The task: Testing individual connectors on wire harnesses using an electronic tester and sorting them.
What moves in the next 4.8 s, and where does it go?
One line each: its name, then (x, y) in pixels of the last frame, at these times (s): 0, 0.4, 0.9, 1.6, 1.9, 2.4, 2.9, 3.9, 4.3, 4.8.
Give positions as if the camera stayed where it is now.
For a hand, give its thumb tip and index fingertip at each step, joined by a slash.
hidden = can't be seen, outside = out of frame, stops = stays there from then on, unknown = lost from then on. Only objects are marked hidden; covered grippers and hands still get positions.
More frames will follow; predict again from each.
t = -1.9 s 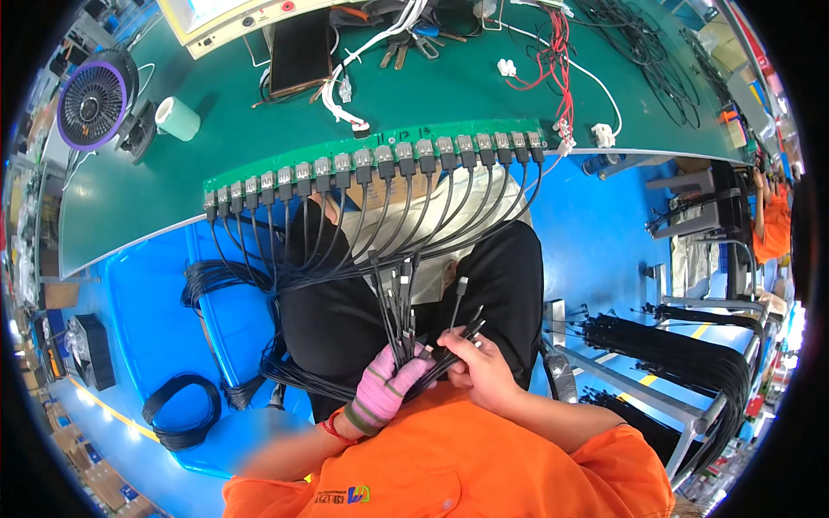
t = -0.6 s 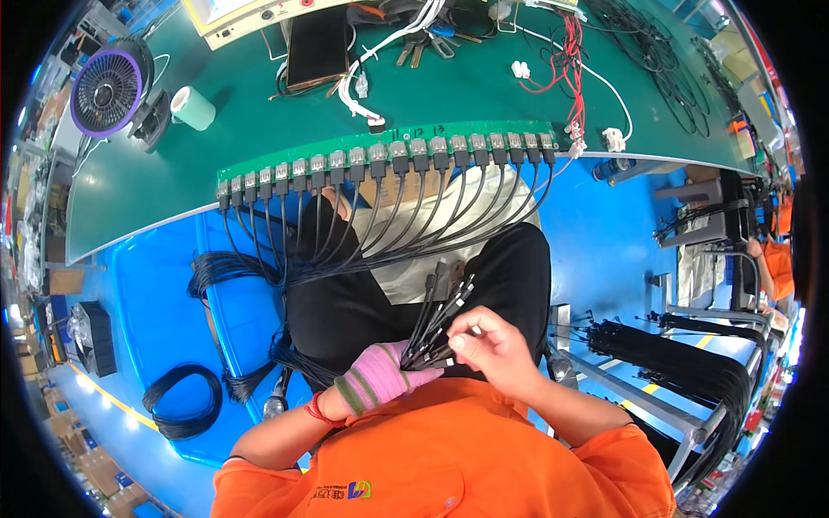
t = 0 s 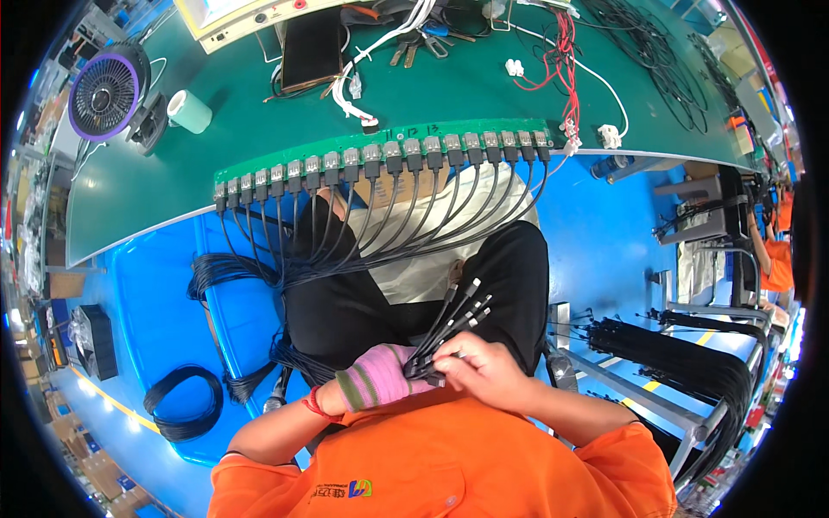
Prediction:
bundle of black USB cables: (426, 350) (422, 344) (421, 345) (427, 342) (426, 345) (426, 347) (422, 348) (422, 362) (419, 367) (424, 373)
left hand: (436, 381)/(432, 370) (442, 378)/(422, 381) (443, 374)/(431, 365) (444, 373)/(424, 363) (448, 376)/(427, 372) (442, 378)/(431, 364) (439, 380)/(433, 367) (436, 393)/(429, 375) (435, 400)/(436, 381) (438, 403)/(431, 387)
right hand: (441, 366)/(439, 357) (451, 352)/(449, 334) (446, 355)/(446, 343) (454, 362)/(460, 354) (455, 360)/(455, 350) (454, 359)/(454, 342) (437, 371)/(437, 361) (436, 343)/(447, 332) (441, 358)/(431, 350) (453, 333)/(450, 305)

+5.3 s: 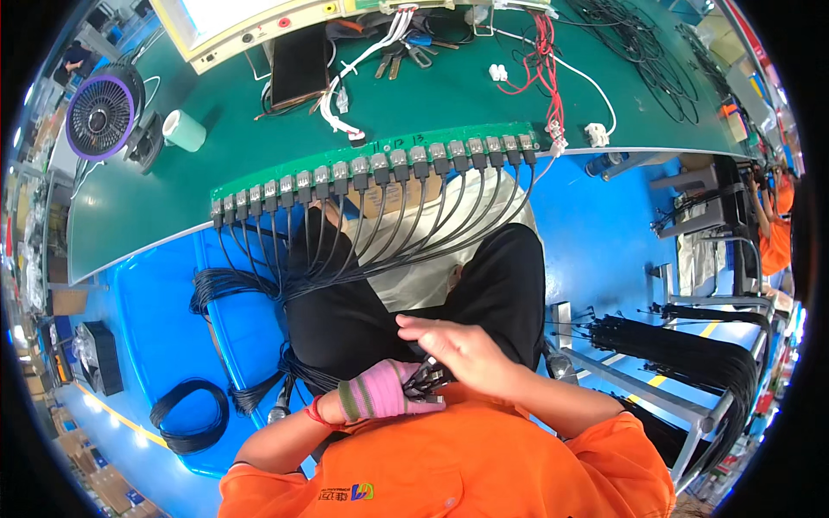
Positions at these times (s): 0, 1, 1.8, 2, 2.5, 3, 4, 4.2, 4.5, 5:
bundle of black USB cables: (424, 378) (392, 337) (372, 327) (372, 329) (367, 328) (377, 339) (421, 331) (423, 330) (478, 318) (428, 311)
white test probe lead: (543, 172) (543, 172) (551, 193) (587, 206) (520, 231) (431, 327) (554, 249) (531, 242) (551, 273) (551, 230)
left hand: (442, 406)/(437, 392) (409, 349)/(419, 360) (399, 336)/(401, 327) (398, 338)/(404, 329) (396, 335)/(398, 345) (411, 355)/(415, 356) (450, 347)/(448, 348) (451, 348)/(451, 349) (499, 338)/(496, 324) (448, 322)/(457, 309)
right hand: (427, 346)/(408, 335) (405, 367)/(425, 349) (541, 197)/(536, 189) (592, 221)/(595, 217) (504, 299)/(500, 277) (443, 358)/(439, 346) (475, 348)/(475, 339) (470, 345)/(472, 339) (530, 336)/(531, 331) (502, 321)/(500, 313)

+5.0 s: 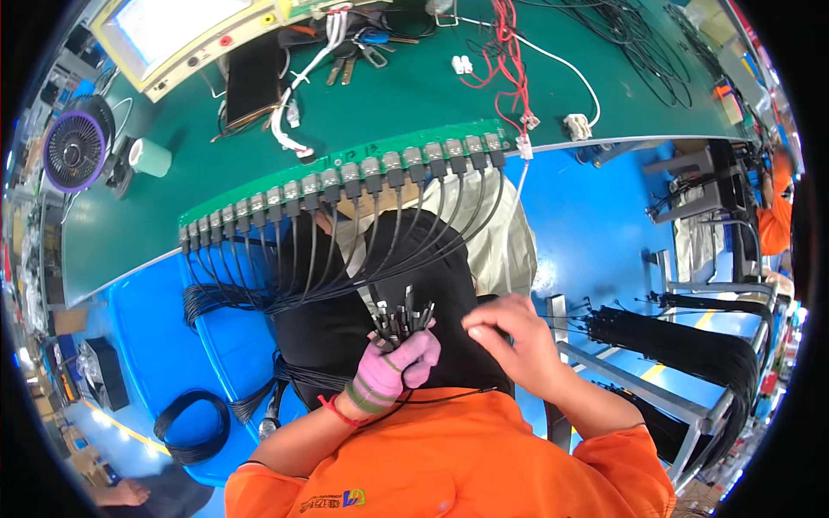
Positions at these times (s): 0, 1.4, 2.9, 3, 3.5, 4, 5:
bundle of black USB cables: (400, 326) (422, 337) (427, 341) (427, 339) (429, 332) (427, 335) (438, 336)
white test probe lead: (508, 256) (515, 256) (530, 256) (532, 250) (539, 264) (525, 254) (511, 259)
left hand: (421, 337)/(431, 322) (448, 350)/(453, 349) (456, 353)/(459, 357) (454, 347)/(460, 350) (453, 333)/(458, 334) (454, 336)/(454, 337) (463, 347)/(469, 342)
right hand: (478, 334)/(475, 326) (477, 343)/(475, 339) (477, 343)/(479, 340) (501, 326)/(504, 324) (494, 339)/(492, 333) (483, 329)/(481, 317) (485, 338)/(484, 328)

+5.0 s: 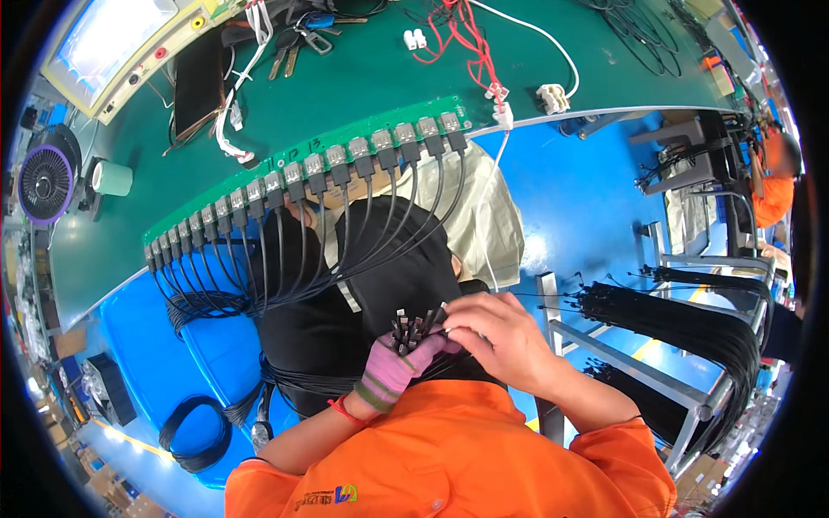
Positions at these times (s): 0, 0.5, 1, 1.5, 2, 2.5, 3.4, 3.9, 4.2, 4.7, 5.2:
bundle of black USB cables: (411, 334) (395, 318) (402, 335) (411, 341) (412, 345) (410, 338) (409, 337) (403, 339) (402, 342) (412, 341) (406, 337)
white test probe lead: (483, 249) (528, 254) (483, 261) (502, 254) (489, 249) (485, 255) (487, 264) (490, 247) (496, 250) (486, 243) (489, 248)
left hand: (439, 342)/(446, 337) (419, 313)/(430, 328) (416, 337)/(424, 355) (432, 352)/(435, 361) (437, 362)/(439, 366) (433, 346)/(439, 338) (425, 349)/(431, 342) (423, 345)/(424, 346) (427, 350)/(429, 348) (435, 345)/(437, 338) (430, 335)/(433, 336)
right hand: (459, 335)/(457, 325) (482, 343)/(476, 334) (436, 345)/(431, 328) (454, 342)/(457, 332) (455, 346)/(457, 342) (453, 351)/(454, 345) (439, 350)/(436, 337) (447, 344)/(448, 335) (442, 352)/(444, 344) (455, 325)/(457, 315) (447, 335)/(445, 320)

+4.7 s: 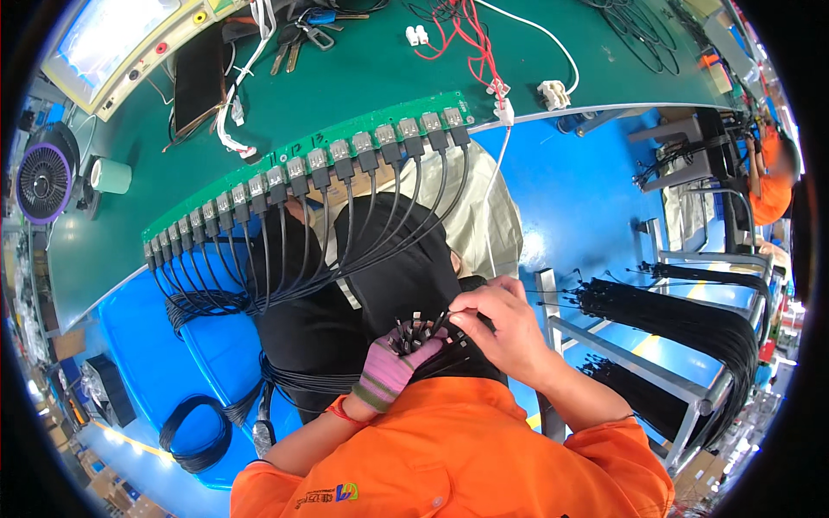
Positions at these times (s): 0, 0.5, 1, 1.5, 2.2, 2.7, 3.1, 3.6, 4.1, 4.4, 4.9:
bundle of black USB cables: (414, 337) (409, 333) (399, 331) (406, 334) (402, 325) (405, 330) (408, 332) (415, 337) (417, 332) (400, 327) (402, 331)
white test probe lead: (488, 238) (491, 243) (489, 236) (495, 237) (504, 249) (493, 239) (500, 232) (499, 233) (499, 239) (509, 243) (498, 234)
left hand: (437, 341)/(439, 333) (433, 331)/(435, 332) (421, 331)/(433, 332) (432, 340)/(439, 341) (432, 319)/(439, 307) (432, 328)/(436, 329) (436, 332)/(438, 328) (444, 339)/(445, 334) (443, 338)/(449, 339) (430, 327)/(433, 309) (425, 330)/(427, 328)
right hand: (459, 320)/(461, 309) (450, 331)/(448, 316) (452, 325)/(451, 319) (454, 333)/(455, 326) (457, 349)/(456, 343) (454, 324)/(454, 313) (464, 324)/(466, 314) (467, 326)/(467, 321) (464, 330)/(465, 322) (462, 328)/(462, 320) (450, 320)/(448, 311)

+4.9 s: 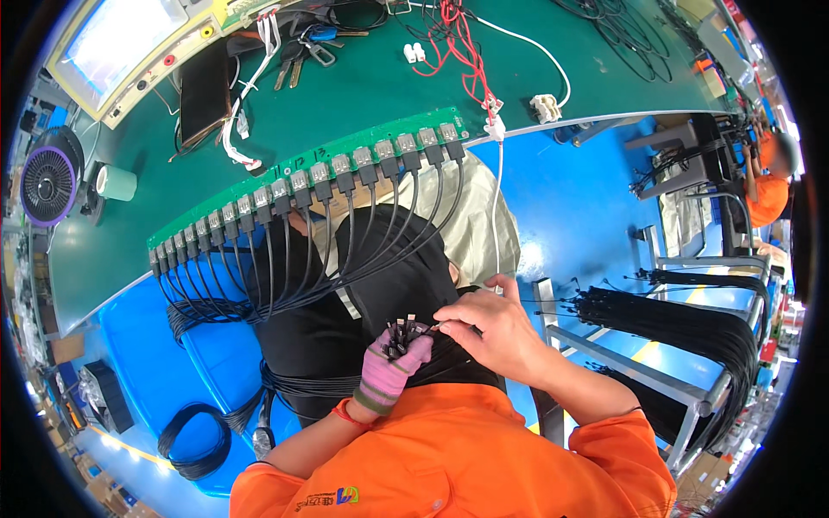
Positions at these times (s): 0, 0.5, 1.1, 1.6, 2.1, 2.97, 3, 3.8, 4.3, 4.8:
bundle of black USB cables: (402, 338) (409, 337) (413, 343) (422, 351) (416, 342) (402, 348) (402, 347) (401, 346) (373, 327) (371, 327)
white test probe lead: (495, 243) (501, 238) (491, 250) (488, 248) (497, 249) (490, 247) (491, 247) (493, 224) (500, 256) (499, 264)
left hand: (425, 337)/(426, 335) (435, 338)/(439, 339) (434, 342)/(443, 349) (444, 355)/(452, 357) (440, 343)/(450, 343) (413, 336)/(426, 327) (408, 334)/(422, 326) (429, 344)/(437, 336) (397, 312)/(421, 303) (400, 314)/(414, 318)
right hand: (449, 327)/(447, 318) (460, 327)/(459, 322) (451, 331)/(447, 323) (456, 341)/(450, 338) (458, 334)/(456, 326) (449, 326)/(445, 318) (448, 328)/(444, 320) (492, 282)/(490, 277) (459, 348)/(452, 341) (449, 368)/(445, 362)

